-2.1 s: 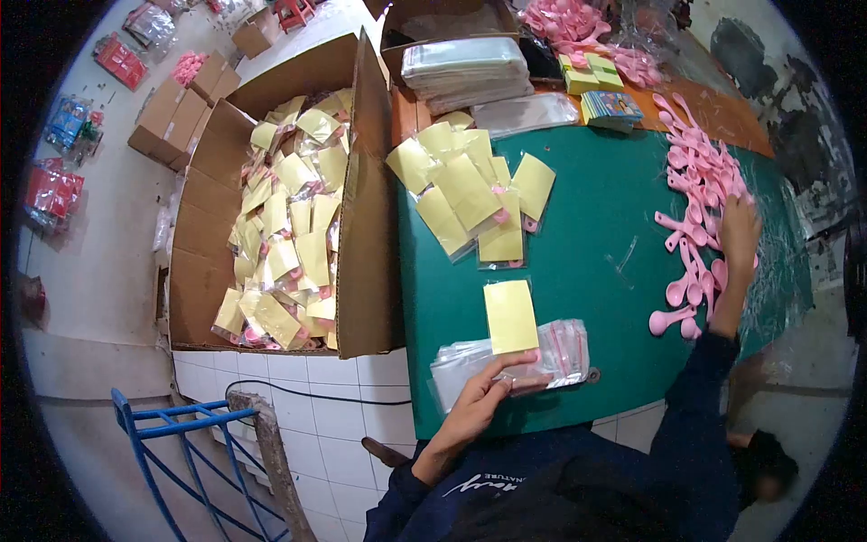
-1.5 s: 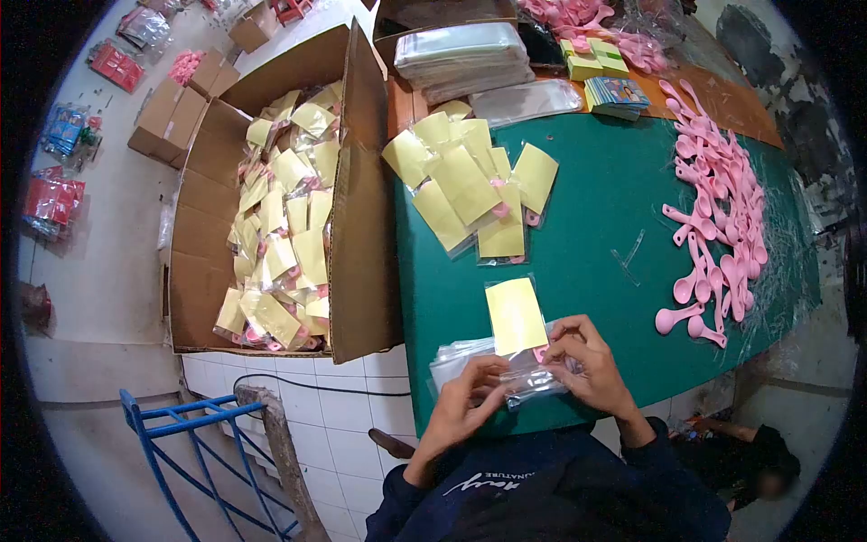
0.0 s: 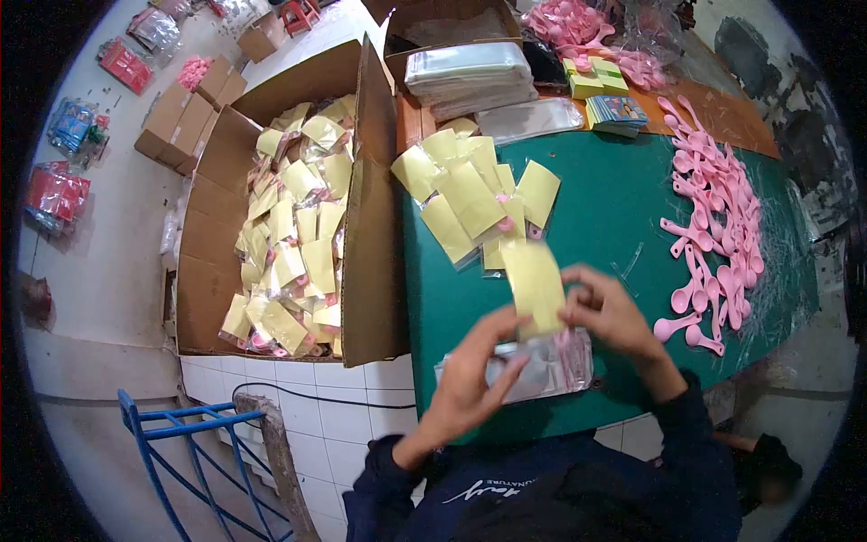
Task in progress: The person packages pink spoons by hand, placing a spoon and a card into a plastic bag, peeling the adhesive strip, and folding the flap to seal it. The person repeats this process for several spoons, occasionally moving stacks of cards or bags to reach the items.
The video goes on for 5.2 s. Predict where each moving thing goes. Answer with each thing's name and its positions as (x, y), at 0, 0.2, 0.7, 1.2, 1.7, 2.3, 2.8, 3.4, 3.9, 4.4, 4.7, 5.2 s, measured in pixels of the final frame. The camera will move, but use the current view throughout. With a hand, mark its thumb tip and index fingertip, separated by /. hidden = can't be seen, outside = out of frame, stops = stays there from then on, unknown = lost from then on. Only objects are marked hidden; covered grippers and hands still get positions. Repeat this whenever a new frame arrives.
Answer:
bagged spoon with yellow card: (535, 289) (515, 212) (508, 206) (547, 224) (507, 244) hidden hidden hidden hidden hidden hidden hidden
large bunch of yellow packets: (485, 210) (492, 210) (490, 211) (526, 234) (492, 261) (280, 157) hidden hidden hidden hidden hidden hidden
small bunch of yellow packets: (436, 156) (436, 156) (436, 156) (436, 156) (436, 156) (449, 173) (471, 181) (526, 222) (493, 249) (314, 265) stops
pile of pink spoons: (715, 221) (715, 221) (715, 221) (715, 221) (715, 221) (715, 221) (715, 221) (715, 221) (715, 221) (715, 221) (717, 189) (718, 218)
left hand: (520, 355)/(518, 311) (465, 221)/(438, 194) (483, 217)/(453, 185) (512, 221)/(480, 191) (476, 274)/(465, 232) (256, 188)/(230, 184) (466, 241)/(443, 234) (493, 223)/(487, 218) (460, 243)/(472, 231) (214, 262)/(218, 251) (289, 319)/(255, 277) (342, 335)/(322, 297)
right hand: (554, 312)/(549, 282) (526, 227)/(553, 186) (492, 216)/(503, 178) (533, 233)/(543, 185) (553, 212)/(529, 172) (455, 204)/(443, 127) (479, 207)/(468, 160) (529, 227)/(535, 189) (588, 180)/(573, 168) (684, 136)/(680, 115) (684, 156)/(681, 137) (666, 204)/(655, 186)

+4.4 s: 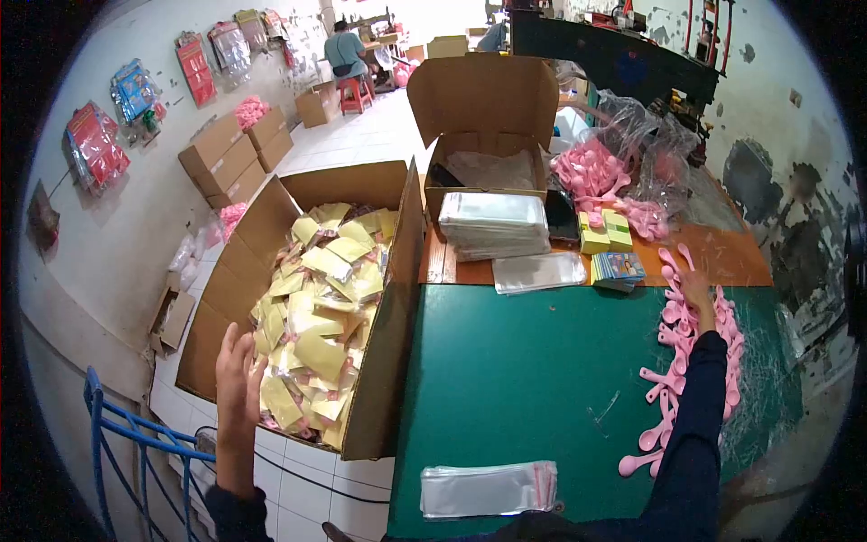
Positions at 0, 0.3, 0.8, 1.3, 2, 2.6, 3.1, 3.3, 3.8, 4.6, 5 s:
pile of pink spoons: (694, 339) (695, 340) (677, 382) (672, 389) stops
picture card with yellow back: hidden hidden hidden hidden (615, 265) (623, 268) (535, 416) (538, 419) (528, 425) (520, 411) (506, 384)
clear plastic bag: hidden hidden hidden (490, 485) (493, 489) (494, 458) (501, 439) (502, 441) (520, 435) (530, 418) (515, 373)
left hand: (247, 336)/(249, 324) (313, 413)/(291, 373) (351, 435)/(341, 403) (396, 479)/(391, 460) (509, 477)/(512, 463) (493, 450)/(493, 443) (495, 433)/(497, 422) (495, 430)/(499, 417) (522, 424)/(520, 396) (518, 421)/(526, 398) (507, 376)/(510, 371)
right hand: (677, 284)/(676, 264) (674, 305)/(674, 286) (644, 357)/(638, 340) (707, 283)/(702, 278) (626, 259)/(635, 254) (636, 265)/(650, 262) (562, 404)/(565, 392) (562, 410)/(565, 400) (534, 433)/(541, 420) (550, 408)/(550, 401) (625, 351)/(625, 348)

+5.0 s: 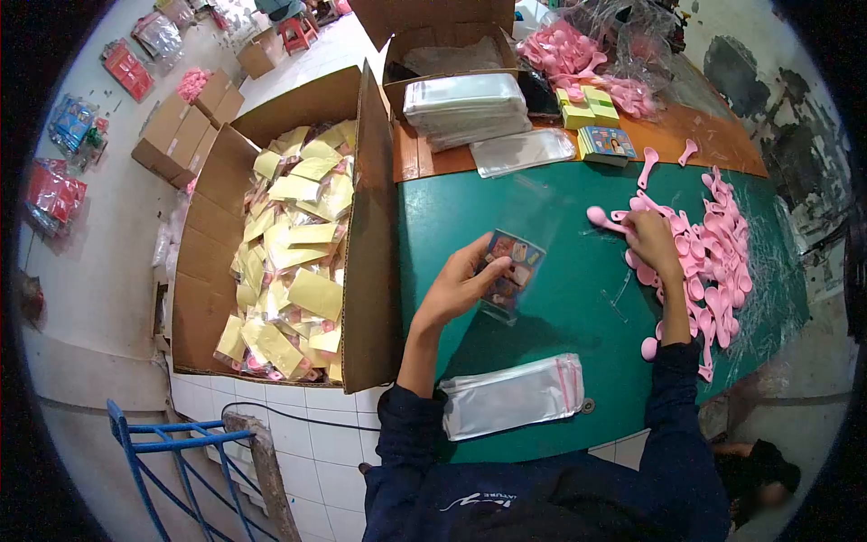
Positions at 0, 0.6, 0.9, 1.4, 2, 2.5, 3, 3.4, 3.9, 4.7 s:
picture card with yellow back: (509, 270) (520, 275) (517, 290) (521, 295) (523, 295) (526, 303) (523, 266) (518, 242) (524, 233) (520, 231)
clear plastic bag: (519, 253) (530, 265) (528, 273) (534, 272) (533, 276) (535, 277) (539, 246) (543, 228) stops
pink plastic spoon: (611, 222) (605, 204) (601, 211) (572, 232) (574, 231) (565, 241) (583, 211) (571, 214) (565, 217) (533, 229)
left hand: (509, 260)/(512, 255) (537, 245)/(537, 256) (544, 263)/(539, 269) (548, 259)/(549, 251) (548, 255)/(552, 244) (550, 252)/(557, 241) (522, 261)/(524, 251) (506, 250)/(503, 205) (503, 245)/(500, 202) (507, 234)/(510, 199)
right hand: (631, 228)/(631, 224) (637, 183)/(646, 168) (636, 188)/(647, 172) (600, 203)/(612, 187) (613, 193)/(616, 189) (585, 213)/(586, 209) (624, 189)/(623, 187) (614, 191)/(615, 190) (611, 191)/(612, 190) (573, 226)/(580, 199)

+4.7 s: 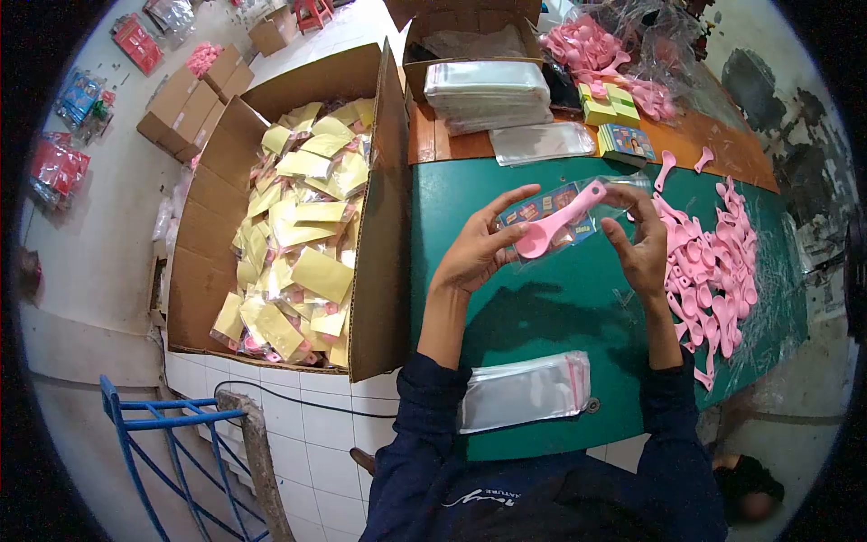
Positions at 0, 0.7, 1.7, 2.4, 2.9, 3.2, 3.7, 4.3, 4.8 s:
picture card with yellow back: (545, 222) (529, 227) (521, 251) (527, 249) (528, 256) (527, 257) (525, 260) (471, 178) (471, 178)
clear plastic bag: (566, 217) (535, 245) (522, 265) (527, 265) (529, 265) (527, 264) (524, 265) (469, 180) (469, 180)
pink plastic spoon: (558, 221) (530, 257) (525, 287) (531, 281) (533, 289) (532, 292) (529, 293) hidden hidden
clear plastic bag: (524, 390) (524, 390) (524, 390) (524, 390) (524, 390) (524, 390) (524, 390) (495, 400) (538, 382)
left hand: (532, 224)/(534, 189) (508, 272)/(496, 253) (511, 306)/(502, 270) (512, 304)/(521, 292) (526, 305)/(520, 298) (521, 301)/(513, 299) (517, 295)/(510, 271) (478, 265)/(466, 241) (545, 376)/(545, 350)
right hand: (599, 221)/(606, 195) (556, 279)/(542, 267) (535, 337)/(539, 325) (548, 304)/(556, 280) (556, 297)/(558, 294) (552, 287)/(554, 291) (552, 285)/(549, 270) (509, 358)/(498, 332) (643, 226)/(641, 213)

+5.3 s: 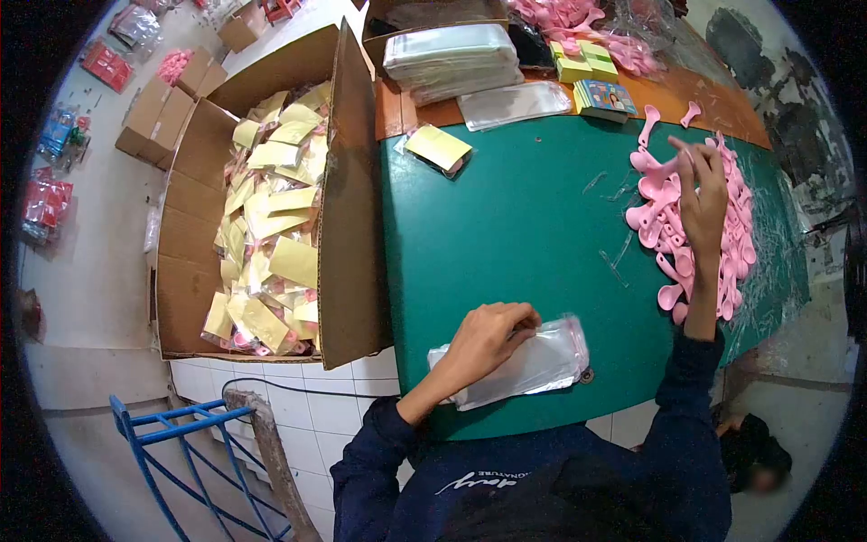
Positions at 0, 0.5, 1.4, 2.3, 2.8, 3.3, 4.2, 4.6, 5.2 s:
clear plastic bag: (522, 359) (519, 359) (513, 353) (510, 280) (495, 269) (506, 283) (526, 299) (538, 274) (500, 240)
pink plastic spoon: (664, 168) (590, 308) (591, 297) (516, 290) (486, 268) (487, 310) (511, 319) (523, 292) (517, 258)
picture card with yellow back: hidden hidden hidden (608, 79) (604, 95) (557, 251) (546, 285) (530, 270) (490, 221)
left hand: (529, 336)/(529, 323) (524, 342)/(520, 335) (524, 331)/(514, 297) (497, 246)/(521, 251) (454, 256)/(484, 253) (493, 251)/(510, 260) (513, 289)/(510, 248) (492, 276)/(485, 238) (490, 274)/(464, 238)
right hand: (681, 156)/(674, 142) (612, 285)/(610, 274) (624, 280)/(638, 261) (576, 256)/(548, 241) (621, 81)/(628, 81) (583, 229)/(590, 212) (554, 285)/(558, 271) (560, 268)/(560, 266) (533, 292)/(521, 254)

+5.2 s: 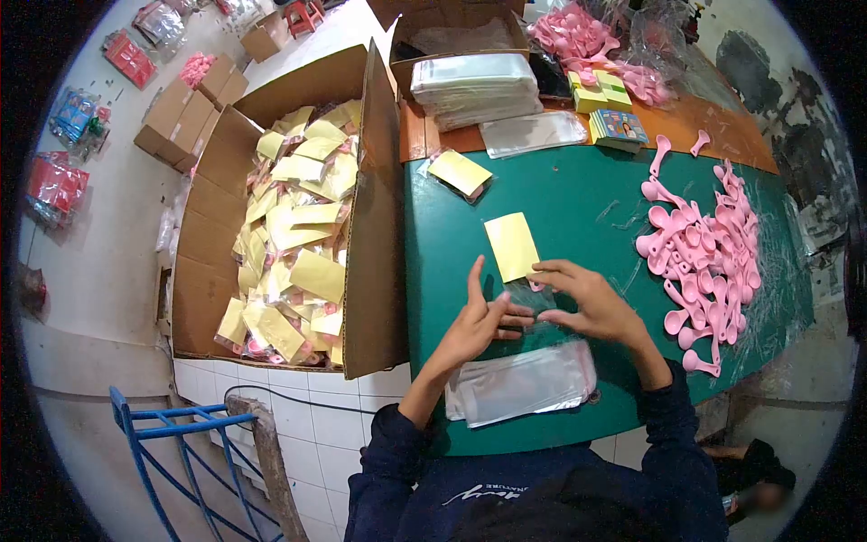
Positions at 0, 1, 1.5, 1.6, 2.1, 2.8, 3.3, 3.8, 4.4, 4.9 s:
clear plastic bag: (518, 264) (513, 275) (511, 269) (511, 267) (519, 267) (509, 259) (508, 258) (508, 261) (491, 223) (491, 223)
pink plastic spoon: (535, 282) (525, 285) (520, 287) (522, 284) (535, 283) (528, 287) (528, 286) (528, 287) (508, 246) (508, 246)
picture card with yellow back: (512, 247) (511, 260) (506, 249) (507, 247) (515, 248) (507, 251) (506, 251) (505, 253) (487, 215) (487, 215)
pink plastic spoon: hidden hidden hidden hidden hidden hidden hidden (653, 236) (651, 245) (600, 268)
left hand: (507, 296)/(483, 261) (507, 313)/(482, 270) (501, 307)/(507, 293) (503, 303)/(509, 293) (510, 312)/(508, 295) (502, 303)/(498, 301) (501, 296)/(491, 286) (496, 299)/(494, 272) (547, 355)/(544, 336) (534, 355)/(532, 348)
right hand: (547, 314)/(537, 278) (529, 354)/(531, 340) (628, 260)/(632, 222) (558, 310)/(561, 267) (541, 304)/(551, 288) (540, 293)/(539, 292) (539, 280)/(547, 280) (541, 281)/(535, 262) (663, 238)/(655, 226) (594, 273)/(588, 245)

